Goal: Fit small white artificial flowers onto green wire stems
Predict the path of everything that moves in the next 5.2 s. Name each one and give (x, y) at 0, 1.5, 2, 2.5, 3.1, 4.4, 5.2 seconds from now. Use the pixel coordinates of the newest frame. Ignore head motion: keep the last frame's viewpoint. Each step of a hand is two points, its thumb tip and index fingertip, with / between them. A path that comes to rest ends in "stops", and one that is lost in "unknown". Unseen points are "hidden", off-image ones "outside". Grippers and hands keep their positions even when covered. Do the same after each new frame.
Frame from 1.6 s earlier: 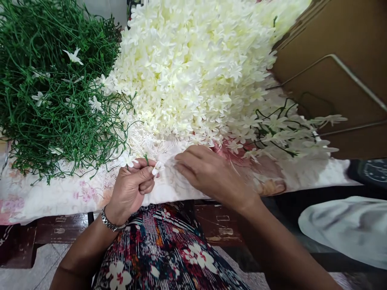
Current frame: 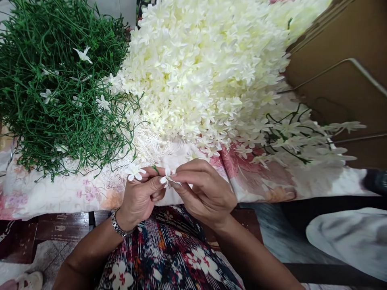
green wire stem with white flower: (144, 171) (151, 185) (154, 193) (156, 188) (158, 187) (160, 189) (162, 188)
small white artificial flower: (166, 177) (179, 180) (171, 183) (171, 182) (170, 183) (172, 186) (172, 185)
left hand: (167, 178)/(165, 174) (163, 183)/(173, 179) (158, 191)/(171, 191) (160, 188)/(169, 187) (159, 189)/(164, 194) (158, 191)/(166, 197) (155, 191)/(165, 194)
right hand: (173, 183)/(171, 179) (182, 184)/(178, 184) (177, 186)/(173, 188) (176, 183)/(173, 185) (173, 181)/(169, 183) (179, 185)/(176, 188) (175, 184)/(172, 186)

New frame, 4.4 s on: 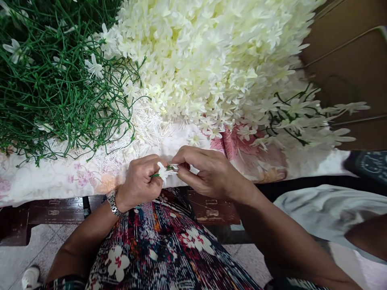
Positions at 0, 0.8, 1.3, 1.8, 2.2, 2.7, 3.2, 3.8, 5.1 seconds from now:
green wire stem with white flower: (160, 172) (161, 171) (146, 162) (157, 167) (158, 170) (161, 171) (160, 163) (176, 159) hidden
small white artificial flower: (173, 168) (173, 168) (168, 162) (175, 167) (173, 165) (173, 170) (174, 159) (184, 157) hidden
left hand: (157, 174)/(165, 180) (153, 175)/(164, 176) (164, 165)/(166, 165) (164, 169)/(171, 172) (160, 172)/(167, 176) (156, 175)/(158, 182) (157, 170)/(170, 161) (178, 167)/(179, 170) (149, 160)/(155, 149)
right hand: (180, 167)/(177, 171) (176, 166)/(172, 168) (194, 176)/(191, 164) (182, 169)/(178, 168) (179, 167)/(175, 169) (179, 169)/(176, 174) (194, 163)/(185, 156) (194, 158)/(188, 161) outside

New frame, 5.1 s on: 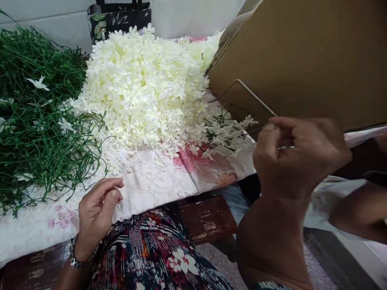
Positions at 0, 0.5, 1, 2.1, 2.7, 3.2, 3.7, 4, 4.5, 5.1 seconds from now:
small white artificial flower: hidden hidden hidden (143, 184) (146, 183) (148, 182) (149, 182) (150, 184) (147, 191) (141, 200)
left hand: (118, 192)/(122, 182) (113, 196)/(121, 188) (103, 188)/(104, 173) (127, 201)/(130, 190) (144, 183)/(145, 188) (144, 182)/(148, 186) (147, 185)/(149, 188) (147, 188)/(150, 188) (147, 192)/(147, 188) (136, 201)/(140, 189)
right hand: (268, 133)/(262, 123) (138, 176)/(142, 178) (162, 164)/(167, 168) (164, 178)/(164, 180) (164, 184)/(162, 181) (156, 183)/(155, 182) (154, 186)/(154, 186) (154, 188)/(153, 187) (152, 198)/(148, 193) (146, 201)/(140, 200)

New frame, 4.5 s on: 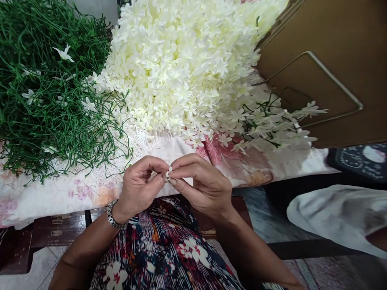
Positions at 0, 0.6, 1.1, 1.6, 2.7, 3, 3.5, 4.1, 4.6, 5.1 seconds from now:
small white artificial flower: (169, 174) (160, 182) (164, 172) (163, 171) (169, 177) (167, 180) (162, 175) (164, 177) (163, 176) (161, 175)
green wire stem: hidden hidden (128, 168) (128, 182) (159, 177) (160, 178) (158, 175) stops
left hand: (167, 175)/(168, 171) (154, 182)/(161, 171) (127, 177)/(127, 174) (119, 190)/(121, 185) (156, 178)/(165, 175) (155, 181)/(164, 177) (152, 177)/(161, 180) (155, 177)/(163, 178) (154, 177)/(161, 180) (151, 177)/(159, 180)
right hand: (172, 182)/(170, 175) (165, 184)/(159, 181) (166, 174)/(165, 174) (166, 173)/(164, 173) (174, 181)/(168, 179) (173, 180)/(168, 181) (168, 177)/(164, 179) (168, 178)/(163, 178) (168, 177)/(164, 180) (165, 176)/(162, 178)

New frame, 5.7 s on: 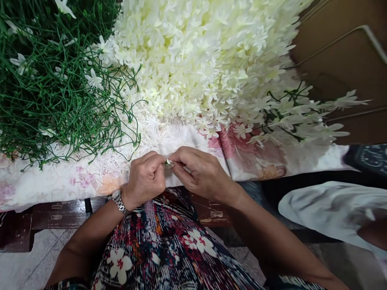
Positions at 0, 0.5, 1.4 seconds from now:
green wire stem: (165, 164) (158, 165) (163, 179)
left hand: (160, 165)/(168, 170) (158, 155)/(161, 150) (162, 158)/(157, 158)
right hand: (176, 163)/(170, 165) (161, 187)/(155, 182) (185, 169)/(181, 161)

